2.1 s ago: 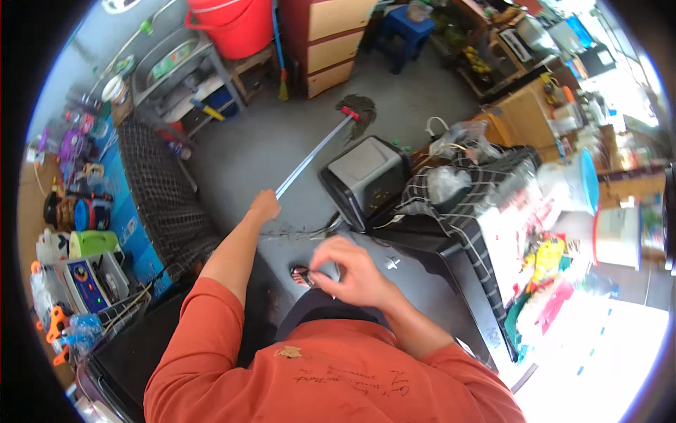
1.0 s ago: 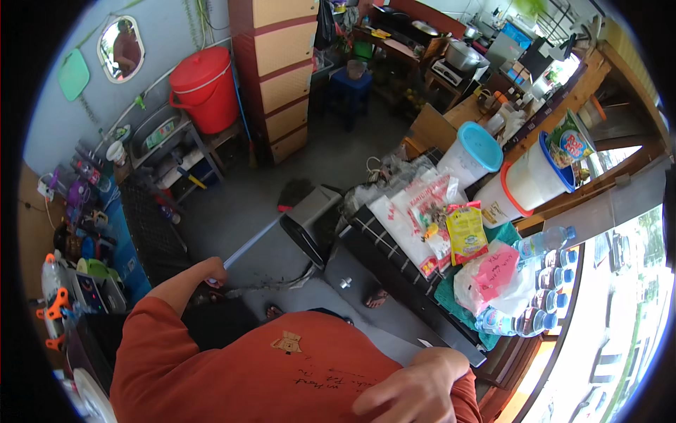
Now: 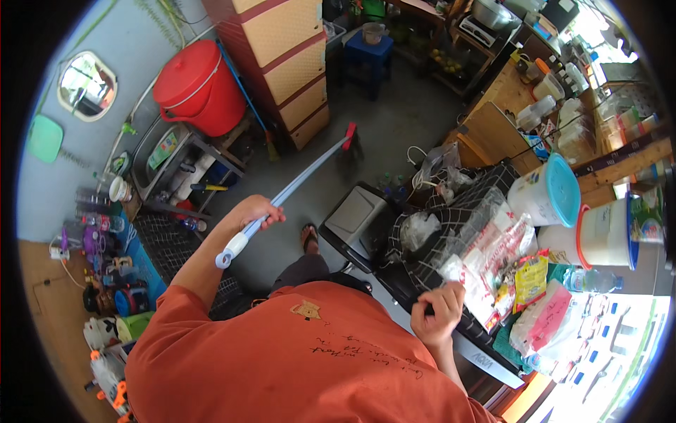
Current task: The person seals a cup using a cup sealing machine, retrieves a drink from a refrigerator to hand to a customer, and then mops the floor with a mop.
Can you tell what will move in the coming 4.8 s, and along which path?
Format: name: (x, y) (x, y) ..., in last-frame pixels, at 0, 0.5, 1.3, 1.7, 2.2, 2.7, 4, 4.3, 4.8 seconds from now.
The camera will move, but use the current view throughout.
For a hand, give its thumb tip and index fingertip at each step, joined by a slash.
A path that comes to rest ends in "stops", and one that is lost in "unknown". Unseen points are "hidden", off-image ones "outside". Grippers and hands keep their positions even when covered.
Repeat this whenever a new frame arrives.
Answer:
mop with pale blue handle and red clamp: (306, 172) (339, 83) (341, 90) (338, 98) (332, 95) (336, 92) (355, 85) (356, 95) (350, 95)
small black handheld device: (430, 310) (438, 312) (437, 314) (436, 319) (436, 318) (433, 318) (436, 320) (436, 323) (434, 325)
left hand: (276, 219)/(279, 214) (339, 105)/(339, 103) (351, 110)/(351, 110) (341, 122)/(337, 118) (331, 119)/(330, 119) (333, 113)/(332, 114) (373, 103)/(372, 102) (375, 117)/(375, 115) (366, 120)/(363, 117)
right hand: (428, 302)/(425, 301) (441, 304)/(442, 300) (441, 308)/(440, 301) (438, 314)/(440, 311) (439, 314)/(440, 311) (439, 314)/(437, 312) (442, 316)/(439, 310) stops

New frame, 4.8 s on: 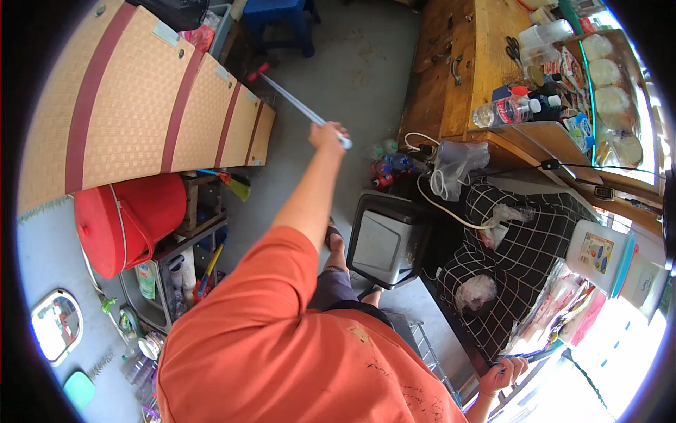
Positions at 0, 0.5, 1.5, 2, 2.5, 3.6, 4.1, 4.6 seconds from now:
mop with pale blue handle and red clamp: (294, 102) (304, 101) (290, 98) (282, 105) (286, 117) (324, 183) (320, 285) (306, 253)
left hand: (334, 126)/(327, 122) (343, 124)/(343, 123) (328, 119)/(324, 118) (322, 135)/(318, 134) (330, 154)/(321, 153) (341, 247)/(328, 233) (316, 361)/(314, 358) (307, 328)/(307, 328)
right hand: (504, 364)/(502, 362) (503, 364)/(501, 363) (503, 364)/(500, 363) (501, 364)/(501, 364) (507, 349)/(506, 353) (502, 355)/(510, 357) (494, 359)/(502, 362) (496, 355)/(501, 357)

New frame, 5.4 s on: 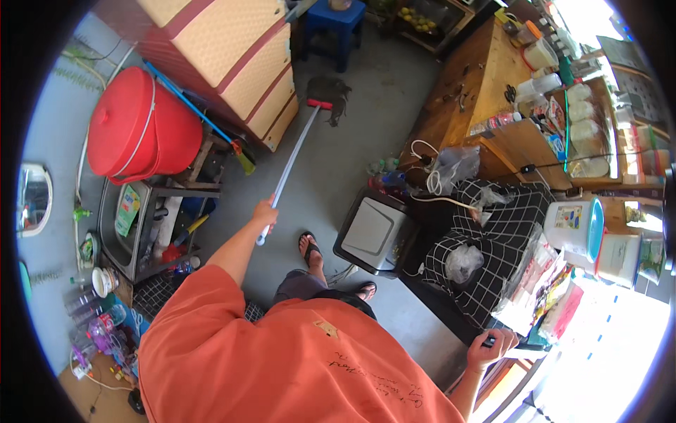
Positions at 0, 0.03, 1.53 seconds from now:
mop with pale blue handle and red clamp: (295, 152) (296, 151) (275, 305)
small black handheld device: (489, 342) (489, 342) (467, 369)
left hand: (274, 210)/(275, 191) (273, 208)/(274, 189) (211, 321)/(202, 315)
right hand: (490, 335)/(491, 336) (490, 334)/(491, 336) (462, 368)/(469, 370)

